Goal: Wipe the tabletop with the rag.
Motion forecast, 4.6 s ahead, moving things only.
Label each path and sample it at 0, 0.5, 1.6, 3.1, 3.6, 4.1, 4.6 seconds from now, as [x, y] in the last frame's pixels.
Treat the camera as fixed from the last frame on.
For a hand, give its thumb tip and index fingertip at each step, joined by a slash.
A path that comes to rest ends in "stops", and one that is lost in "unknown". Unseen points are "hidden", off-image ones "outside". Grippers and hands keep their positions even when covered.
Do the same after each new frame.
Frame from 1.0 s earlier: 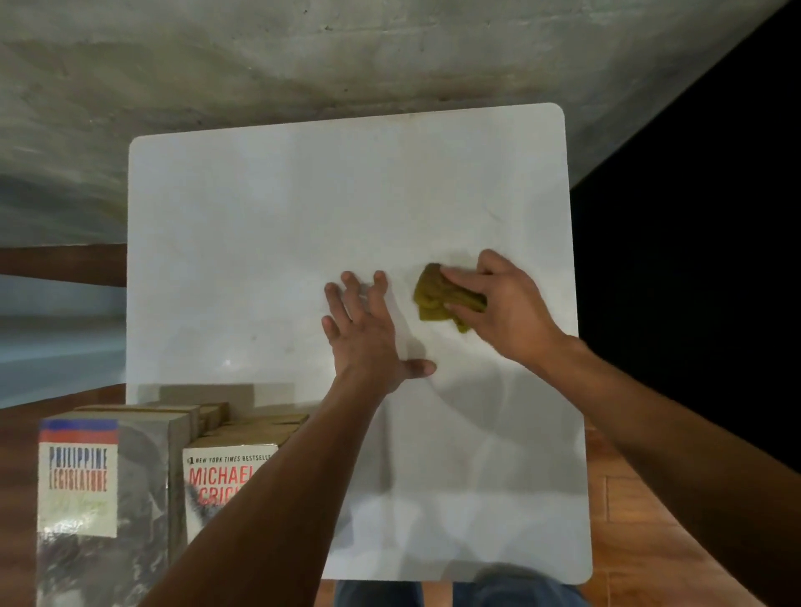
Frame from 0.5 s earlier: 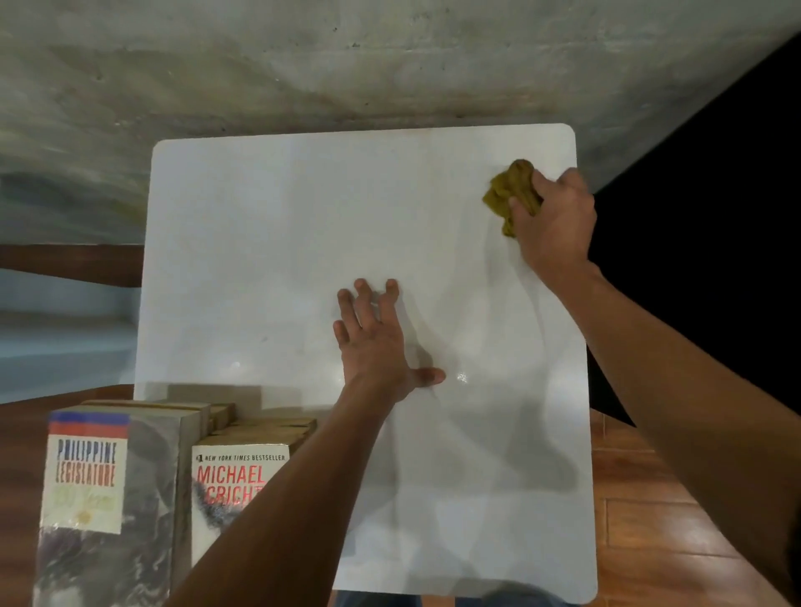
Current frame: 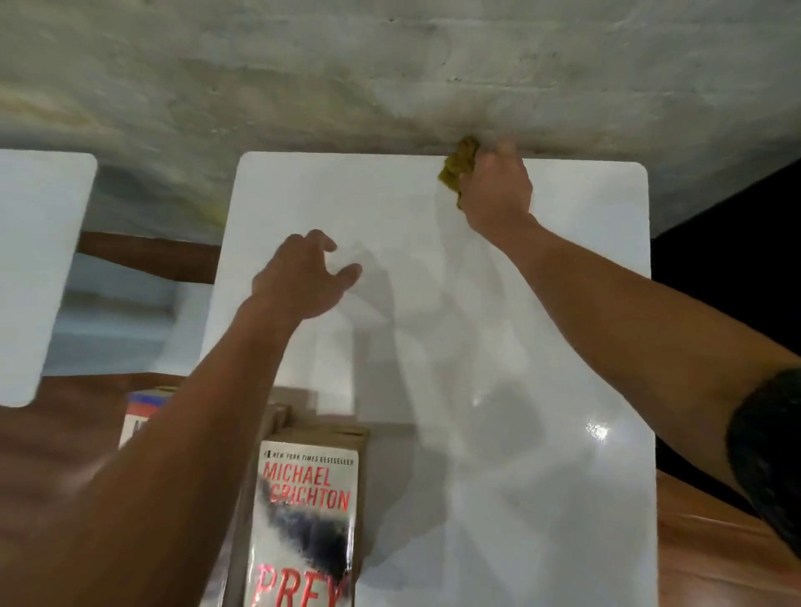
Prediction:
olive-yellow rag: [459, 165] [336, 320] [577, 226] [272, 210] [253, 187] [347, 317] [487, 442]
left hand: [358, 264]/[330, 246] [267, 298]/[247, 333] [291, 335]/[237, 318] [289, 338]/[216, 301] [285, 337]/[216, 301] [286, 342]/[235, 319] [286, 356]/[232, 320]
right hand: [473, 173]/[473, 170] [342, 328]/[337, 304] [570, 239]/[585, 236] [292, 215]/[286, 192] [258, 192]/[260, 172] [351, 322]/[346, 290] [484, 455]/[503, 419]

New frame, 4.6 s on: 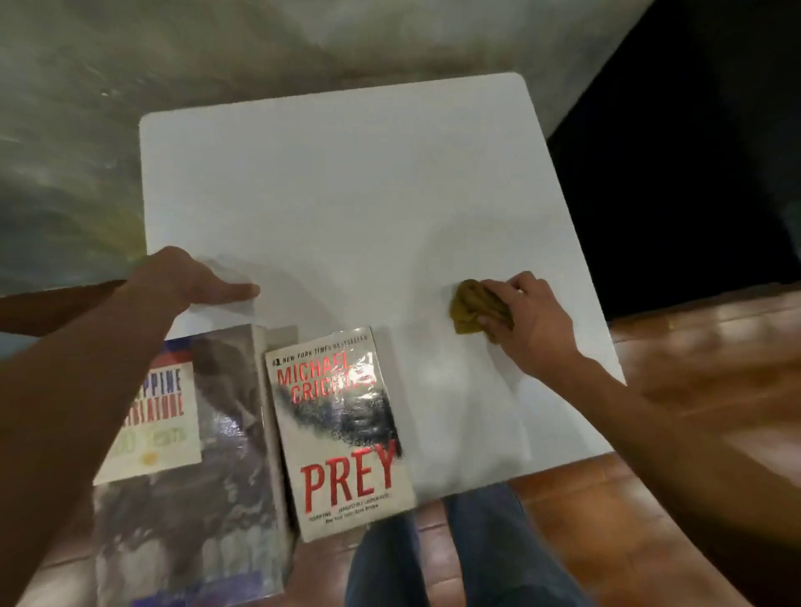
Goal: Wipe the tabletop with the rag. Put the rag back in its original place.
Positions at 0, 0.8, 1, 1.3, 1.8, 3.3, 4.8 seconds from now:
olive-yellow rag: [478, 308] [576, 421] [519, 427] [486, 395] [555, 363] outside outside
left hand: [268, 289]/[187, 282] [259, 294]/[187, 288] [258, 289]/[191, 281] [252, 289]/[189, 285] [203, 259]/[175, 283] unknown
right hand: [480, 318]/[484, 285] [572, 428]/[598, 410] [512, 437]/[535, 419] [486, 403]/[503, 372] [554, 357]/[582, 354] unknown

